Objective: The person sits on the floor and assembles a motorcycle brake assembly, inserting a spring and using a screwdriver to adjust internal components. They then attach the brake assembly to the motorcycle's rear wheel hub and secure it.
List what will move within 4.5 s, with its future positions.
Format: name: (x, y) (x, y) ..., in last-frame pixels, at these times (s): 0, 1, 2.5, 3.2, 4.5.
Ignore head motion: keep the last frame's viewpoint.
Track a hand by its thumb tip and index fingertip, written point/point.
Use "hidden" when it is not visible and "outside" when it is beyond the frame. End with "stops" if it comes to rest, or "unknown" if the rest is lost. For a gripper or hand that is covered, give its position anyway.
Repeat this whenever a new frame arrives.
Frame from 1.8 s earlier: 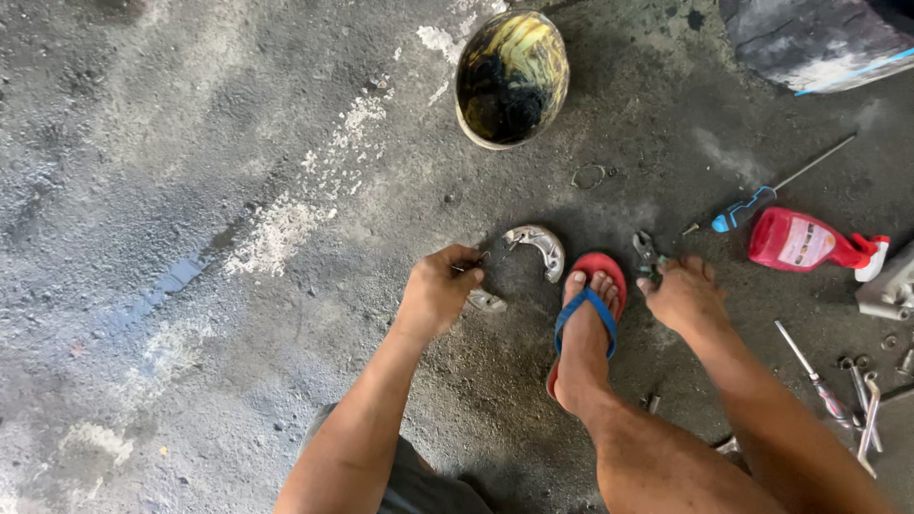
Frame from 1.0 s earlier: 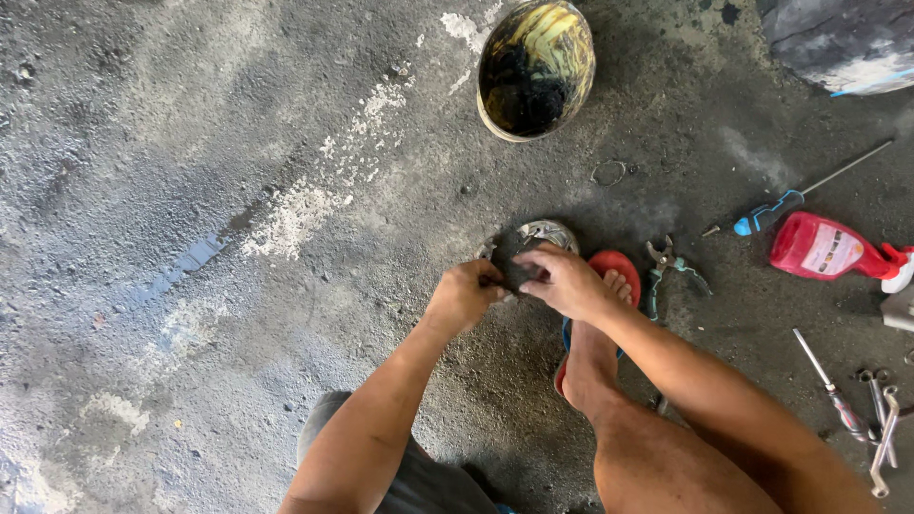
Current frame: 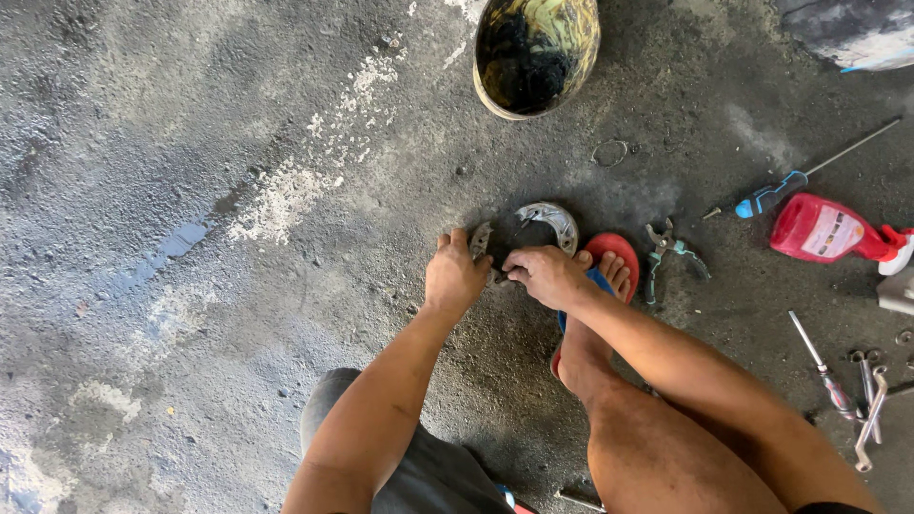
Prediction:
curved metal brake shoe: (480, 246) (481, 272) (498, 253) (543, 217) (538, 233)
small dark brake spring: (501, 274) (510, 289) (524, 296) (569, 304) hidden
left hand: (490, 260)/(462, 238) (503, 271)/(486, 232) (531, 262)/(525, 253) (564, 218)/(586, 254) (580, 247)/(581, 263)
right hand: (508, 275)/(506, 268) (504, 299)/(506, 290) (518, 305)/(518, 292) (574, 322)/(576, 300) (593, 356)/(574, 329)

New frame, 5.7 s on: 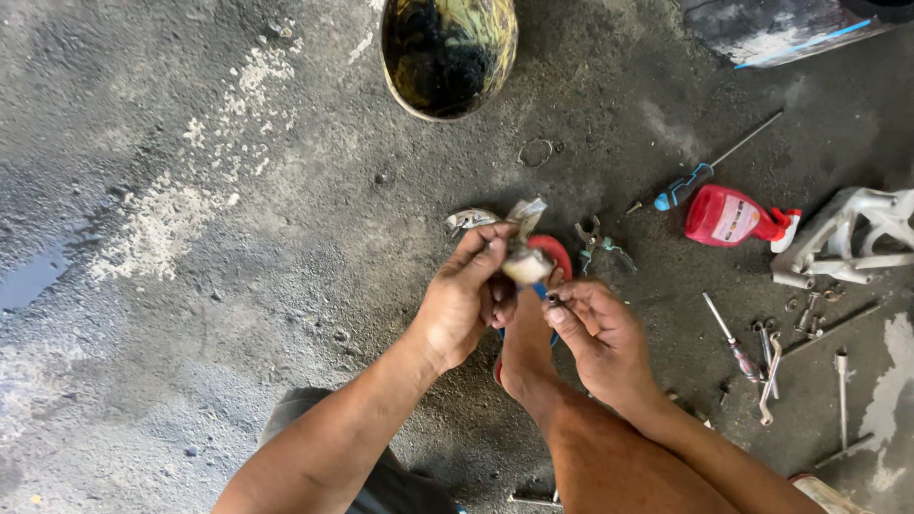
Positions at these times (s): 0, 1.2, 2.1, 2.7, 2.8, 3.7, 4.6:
curved metal brake shoe: (523, 254) (505, 256) outside hidden hidden outside outside
small dark brake spring: (553, 300) (552, 309) outside outside outside outside (313, 482)
left hand: (494, 241)/(517, 234) (498, 311)/(502, 218) outside unknown
right hand: (559, 312)/(558, 299) (550, 321)/(549, 300) outside outside outside outside (470, 223)/(481, 169)

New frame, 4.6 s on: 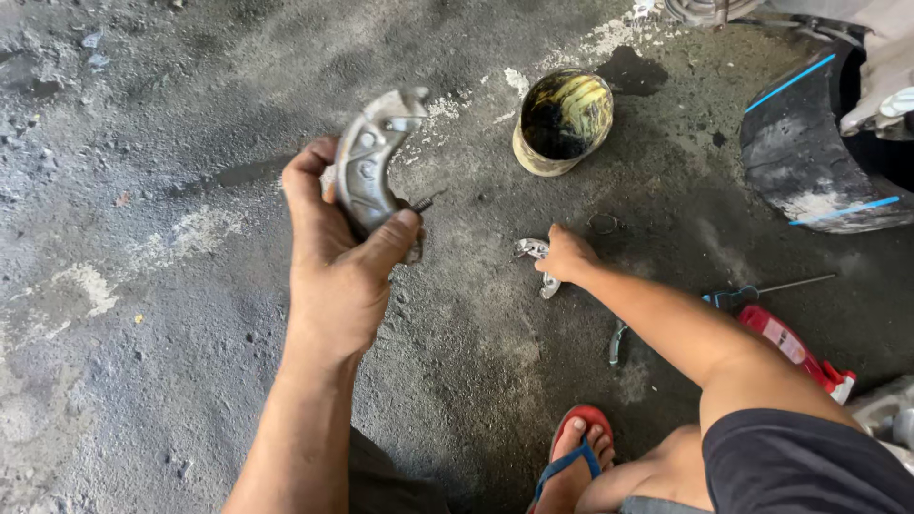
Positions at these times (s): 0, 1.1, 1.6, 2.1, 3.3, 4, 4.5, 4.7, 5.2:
curved metal brake shoe: (364, 164) (306, 206) (323, 226) (324, 220) (319, 231) (323, 224) (314, 218) (301, 211) (293, 214)
curved metal brake shoe: (541, 257) (372, 219) (392, 231) (380, 213) (365, 212) (368, 214) (364, 209) (357, 206) (349, 211)
small dark brake spring: (423, 206) (352, 242) (374, 265) (362, 239) (373, 267) (366, 247) (354, 242) (345, 235) (338, 231)
left hand: (407, 222)/(342, 150) (352, 262)/(259, 170) (355, 264)/(279, 179) (358, 252)/(298, 186) (369, 267)/(283, 171) (363, 260)/(303, 192) (352, 250)/(296, 180) (345, 244)/(286, 174) (340, 243)/(276, 166)
right hand: (533, 266)/(555, 231) (416, 217)/(426, 143) (393, 195)/(416, 171) (391, 192)/(400, 175) (374, 216)/(405, 158) (379, 198)/(395, 174) (382, 204)/(386, 180) (393, 214)/(386, 183) (418, 196)/(380, 161)

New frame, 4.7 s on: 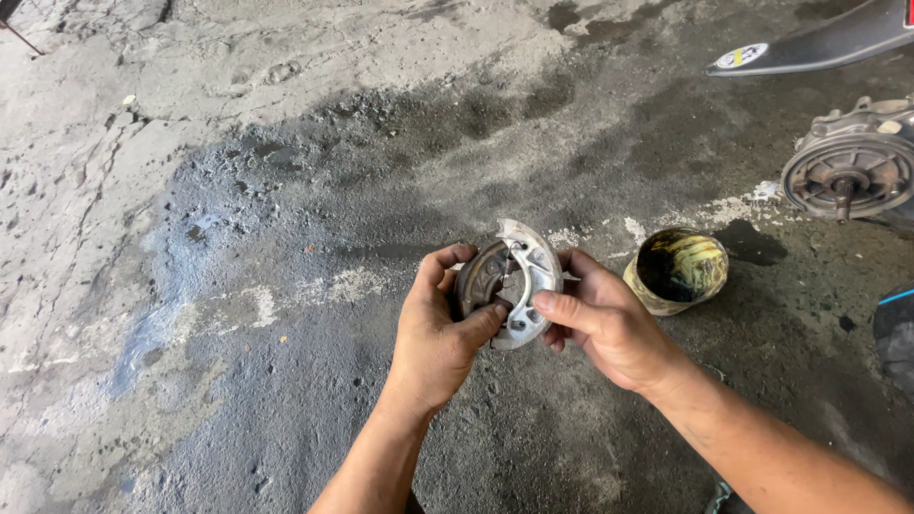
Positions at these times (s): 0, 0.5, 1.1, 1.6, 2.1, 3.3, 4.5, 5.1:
curved metal brake shoe: (478, 278) (478, 278) (473, 273) (477, 271) (473, 269) (475, 267) (503, 256) (591, 335)
curved metal brake shoe: (541, 278) (548, 277) (545, 269) (551, 265) (541, 271) (549, 270) (565, 283) (670, 304)
left hand: (503, 309)/(475, 252) (505, 305)/(477, 245) (503, 301)/(473, 243) (499, 297)/(475, 242) (497, 300)/(471, 240) (500, 298)/(461, 238) (516, 300)/(469, 236) (542, 358)/(526, 323)
right hand: (547, 295)/(537, 276) (571, 286)/(539, 259) (568, 286)/(540, 262) (560, 293)/(535, 254) (554, 295)/(532, 268) (564, 292)/(546, 269) (570, 296)/(542, 274) (577, 340)/(600, 265)

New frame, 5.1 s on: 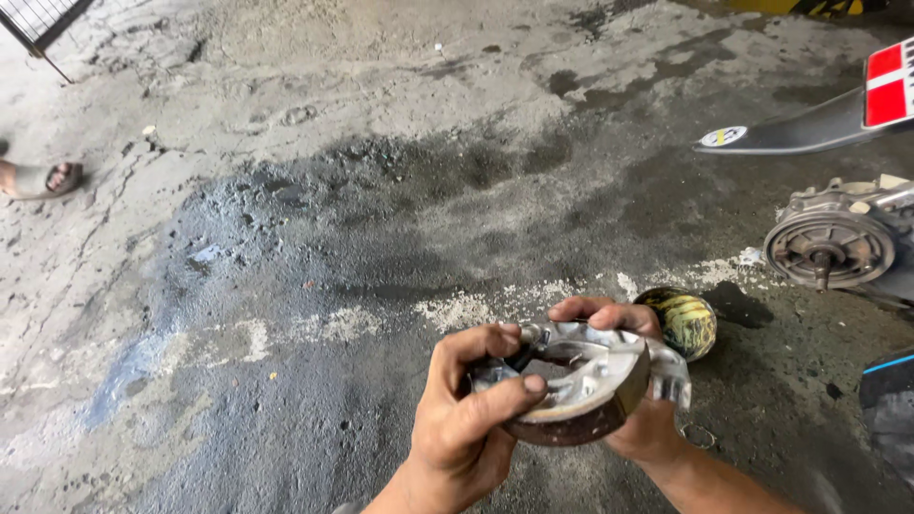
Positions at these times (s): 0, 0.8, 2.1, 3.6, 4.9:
curved metal brake shoe: (586, 395) (614, 475) (613, 464) (618, 416) (586, 438)
curved metal brake shoe: (660, 368) (642, 395) (589, 388) (618, 357) (596, 371)
small dark brake spring: hidden (536, 400) (543, 394) (559, 363) (538, 368)
left hand: (538, 415)/(525, 381) (540, 441)/(534, 412) (548, 438)/(531, 407) (557, 431)/(559, 375) (535, 419)/(542, 376)
right hand: (572, 398)/(595, 326) (639, 429)/(638, 369) (620, 430)/(639, 400) (684, 360)/(628, 334) (636, 385)/(646, 341)

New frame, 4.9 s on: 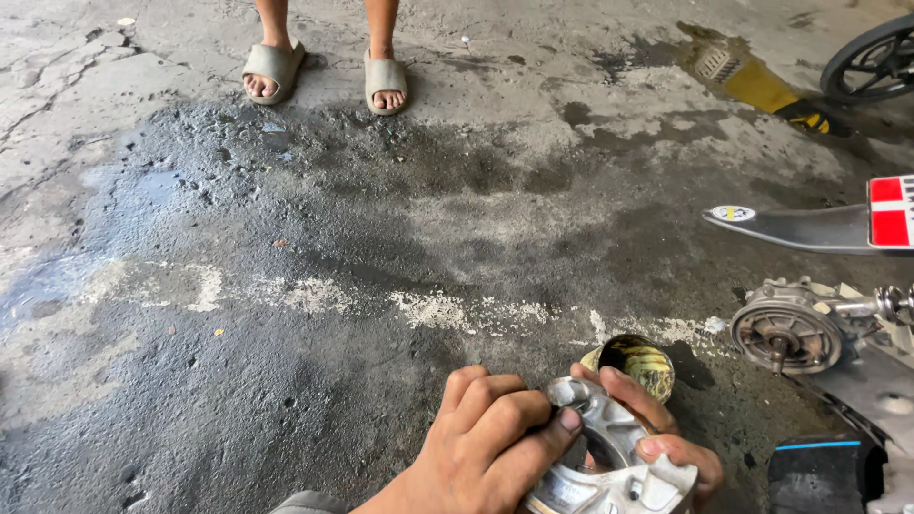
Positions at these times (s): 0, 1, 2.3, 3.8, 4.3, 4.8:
curved metal brake shoe: (614, 491) outside hidden outside outside outside
curved metal brake shoe: (603, 414) (627, 495) hidden outside outside outside
small dark brake spring: (571, 407) (582, 461) hidden outside outside outside
left hand: (557, 459)/(577, 416) (565, 490)/(578, 475) unknown
right hand: (642, 437)/(659, 397) outside/(623, 456) outside outside outside outside

